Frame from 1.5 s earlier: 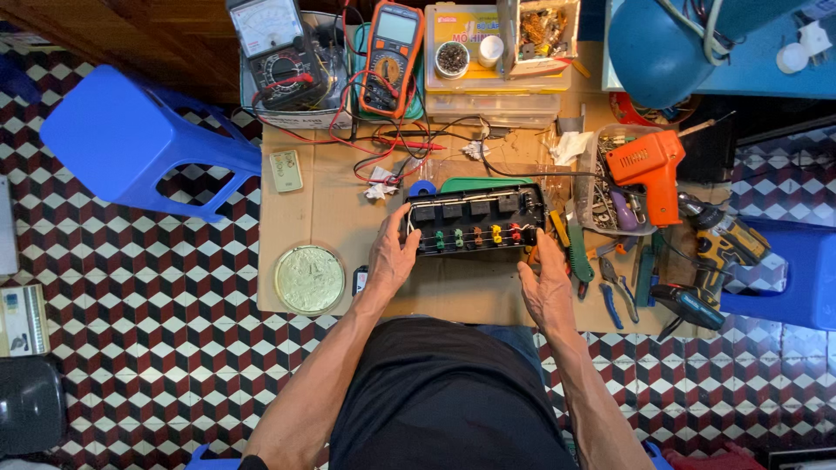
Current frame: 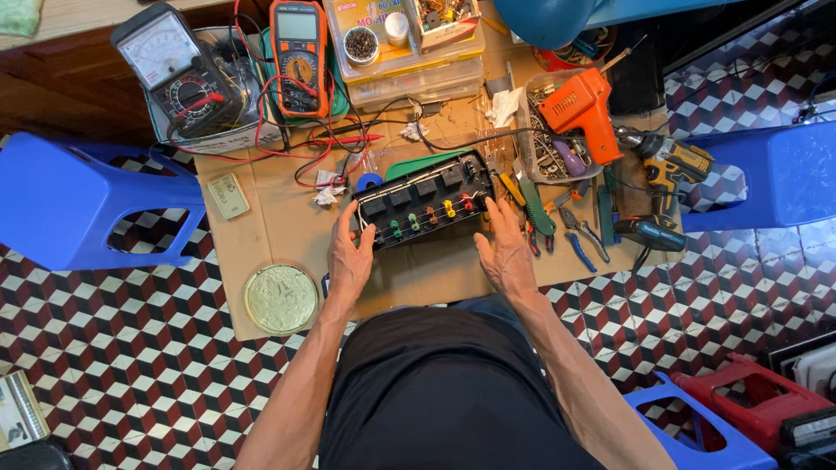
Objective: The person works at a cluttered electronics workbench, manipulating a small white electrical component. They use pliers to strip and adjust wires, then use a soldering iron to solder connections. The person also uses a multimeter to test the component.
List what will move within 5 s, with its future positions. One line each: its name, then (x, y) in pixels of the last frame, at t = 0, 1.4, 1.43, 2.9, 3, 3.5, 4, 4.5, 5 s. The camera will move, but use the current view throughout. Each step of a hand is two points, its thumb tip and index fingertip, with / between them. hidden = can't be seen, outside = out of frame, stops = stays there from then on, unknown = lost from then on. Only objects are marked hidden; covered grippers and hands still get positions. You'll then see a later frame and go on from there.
black cable with white connector end: (473, 142) (473, 142) (473, 142) (473, 142) (473, 142) (473, 142) (473, 142) (473, 142) (407, 160)
left hand: (371, 227)/(353, 203) (369, 240)/(349, 206) (368, 239)/(350, 207) (437, 205)/(434, 180) (439, 203)/(437, 176) (448, 204)/(441, 169) (443, 207)/(437, 171) (430, 204)/(426, 176) (407, 260)/(404, 266)
right hand: (478, 237)/(491, 199) (465, 247)/(470, 210) (466, 247)/(470, 210) (468, 253)/(479, 218) (468, 254)/(479, 220) (471, 269)/(486, 237) (491, 271)/(498, 254) (498, 190)/(496, 190) (435, 154)/(429, 150)

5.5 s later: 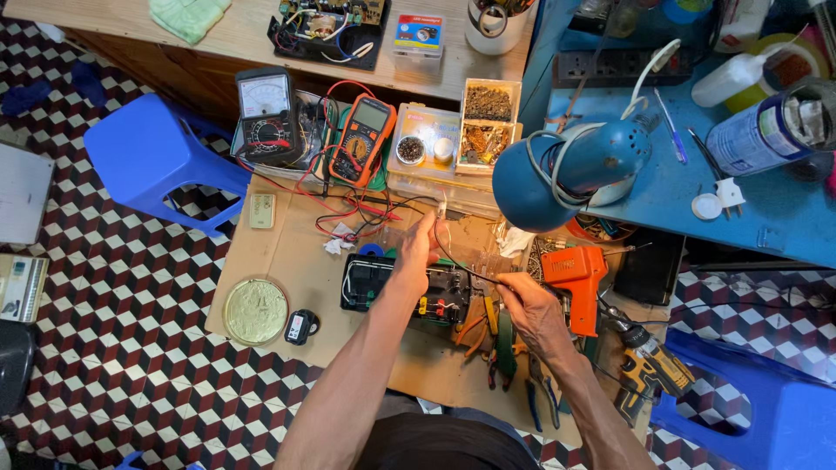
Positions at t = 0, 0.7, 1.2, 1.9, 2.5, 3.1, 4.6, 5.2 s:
black cable with white connector end: (468, 270) (504, 280) (503, 314) (507, 325) (510, 317) (508, 317) (522, 304) (509, 308)
left hand: (430, 213)/(442, 221) (422, 214)/(429, 239) (508, 257)/(519, 256) (524, 274)/(535, 270) (517, 275)/(527, 270) (519, 273)/(525, 267) (537, 268)/(538, 260) (520, 261)/(528, 257)
right hand: (502, 289)/(499, 281) (531, 313)/(531, 300) (531, 324)/(530, 306) (555, 279)/(546, 271) (544, 279)/(547, 267) (542, 278)/(540, 268) (547, 279)/(547, 263) (540, 268)/(542, 265)

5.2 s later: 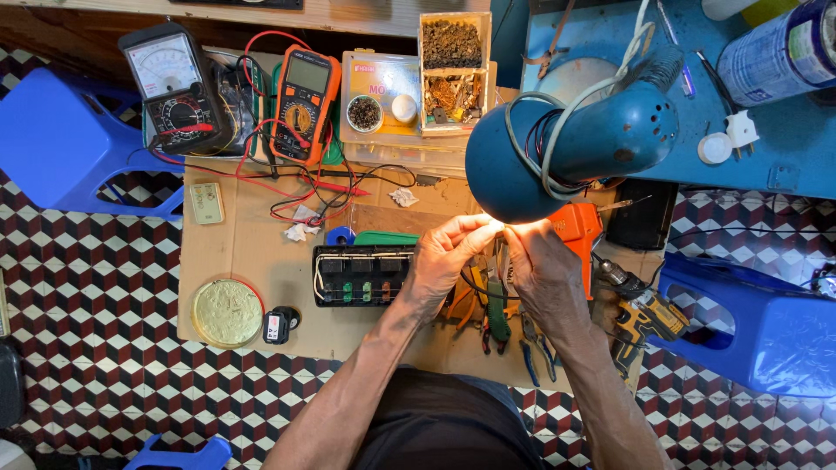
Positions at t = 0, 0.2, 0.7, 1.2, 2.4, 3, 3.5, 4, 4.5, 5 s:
black cable with white connector end: (478, 287) (477, 288) (476, 288) (476, 288) (504, 284) (508, 282) (509, 275) (500, 272) (499, 267) (495, 265)
left hand: (487, 232)/(498, 223) (486, 231)/(497, 222) (487, 227)/(499, 222) (486, 227)/(499, 221) (501, 234)/(502, 225) (508, 234)/(497, 217) (514, 244)/(499, 227) (500, 242)/(498, 233) (493, 248)/(502, 232) (490, 246)/(503, 233)
right hand: (511, 239)/(513, 236) (512, 236)/(512, 231) (512, 233)/(513, 222) (515, 230)/(518, 220) (516, 234)/(513, 223) (522, 241)/(512, 229) (533, 241)/(524, 227) (522, 232)/(528, 197) (522, 225)/(528, 190) (522, 217)/(510, 201)

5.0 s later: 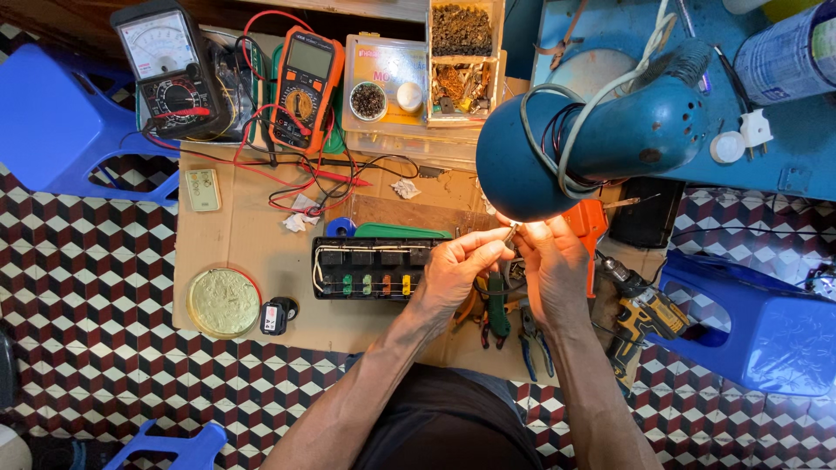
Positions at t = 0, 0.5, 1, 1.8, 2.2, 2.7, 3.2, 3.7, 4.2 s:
black cable with white connector end: (503, 266) (486, 281) (504, 267) (489, 275) (493, 268) (494, 245) (494, 244) (500, 237) (487, 226)
left hand: (498, 247)/(511, 233) (488, 236)/(505, 228) (496, 255)/(523, 250) (490, 255)/(499, 253) (485, 259)/(475, 255) (482, 239)/(485, 218) (480, 236)/(486, 217) (488, 226)/(495, 213) (456, 204)/(469, 198)
right hand: (533, 219)/(522, 201) (521, 224)/(515, 208) (532, 226)/(524, 207) (533, 226)/(518, 215) (497, 241)/(494, 239) (500, 254)/(500, 242) (497, 255)/(500, 239) (505, 253)/(508, 238) (486, 247)/(490, 232)

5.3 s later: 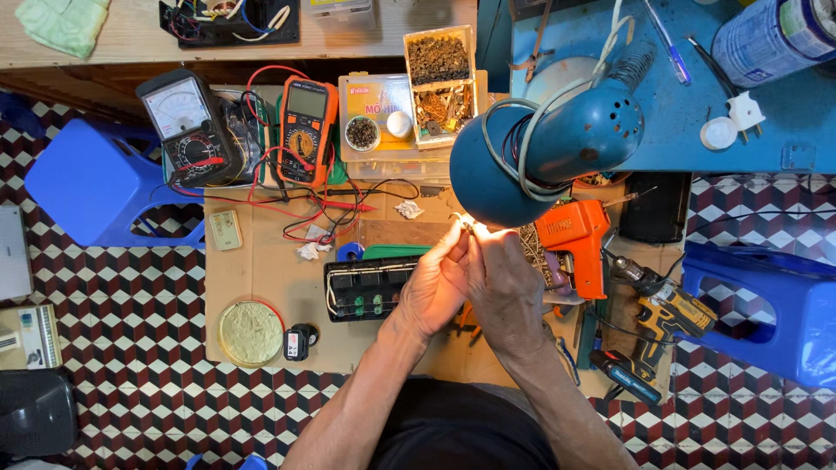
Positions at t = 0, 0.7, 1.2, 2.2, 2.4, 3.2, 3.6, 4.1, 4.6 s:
black cable with white connector end: (473, 231) (491, 233) (492, 236) (466, 263) (462, 264) (505, 273) (520, 248) (510, 259) (498, 284)
orange utility knife: hidden hidden hidden (552, 317) (552, 317) (552, 317) (553, 313) (565, 330) (560, 380)
left hand: (452, 227)/(466, 222) (471, 235)/(473, 216) (472, 238)/(477, 218) (391, 231)/(393, 227) (392, 231)/(392, 228) (431, 244)/(444, 241) (440, 239)/(452, 234) (447, 227)/(459, 226) (453, 219)/(464, 222)
right hand: (471, 247)/(477, 236) (505, 243)/(492, 235) (500, 252)/(497, 245) (484, 341)/(488, 327) (512, 337)/(520, 326) (516, 314)/(526, 318) (517, 308)/(530, 321) (539, 318)/(537, 320) (549, 366)/(540, 356)

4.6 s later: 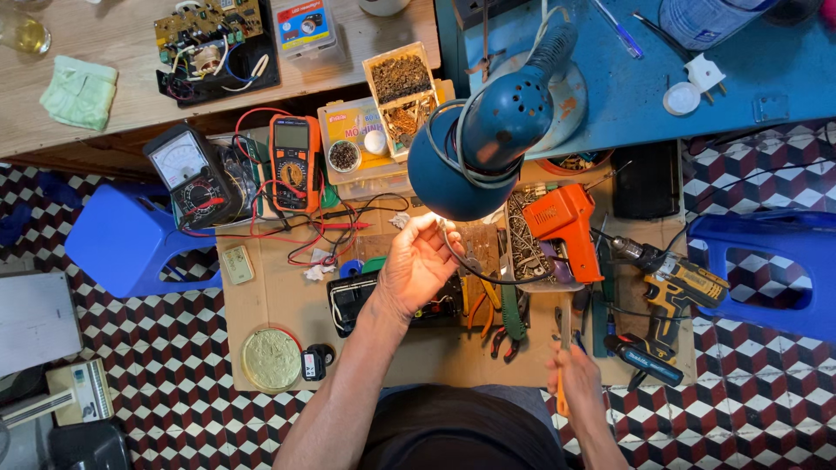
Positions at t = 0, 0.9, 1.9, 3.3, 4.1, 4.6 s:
black cable with white connector end: (481, 274) (463, 274) (455, 280) (492, 295) (464, 275) (468, 272)
orange utility knife: (563, 366) (463, 283) (460, 317) (485, 261) (444, 263) (438, 266)
left hand: (429, 217)/(441, 219) (437, 231)/(454, 216) (437, 236)/(452, 223) (467, 259)/(476, 245) (443, 238)/(451, 219) (447, 245)/(450, 225)
right hand: (563, 357)/(554, 347) (493, 287)/(492, 262) (479, 289)/(466, 289) (510, 274)/(509, 271) (488, 290)/(488, 268) (488, 295)/(490, 266)

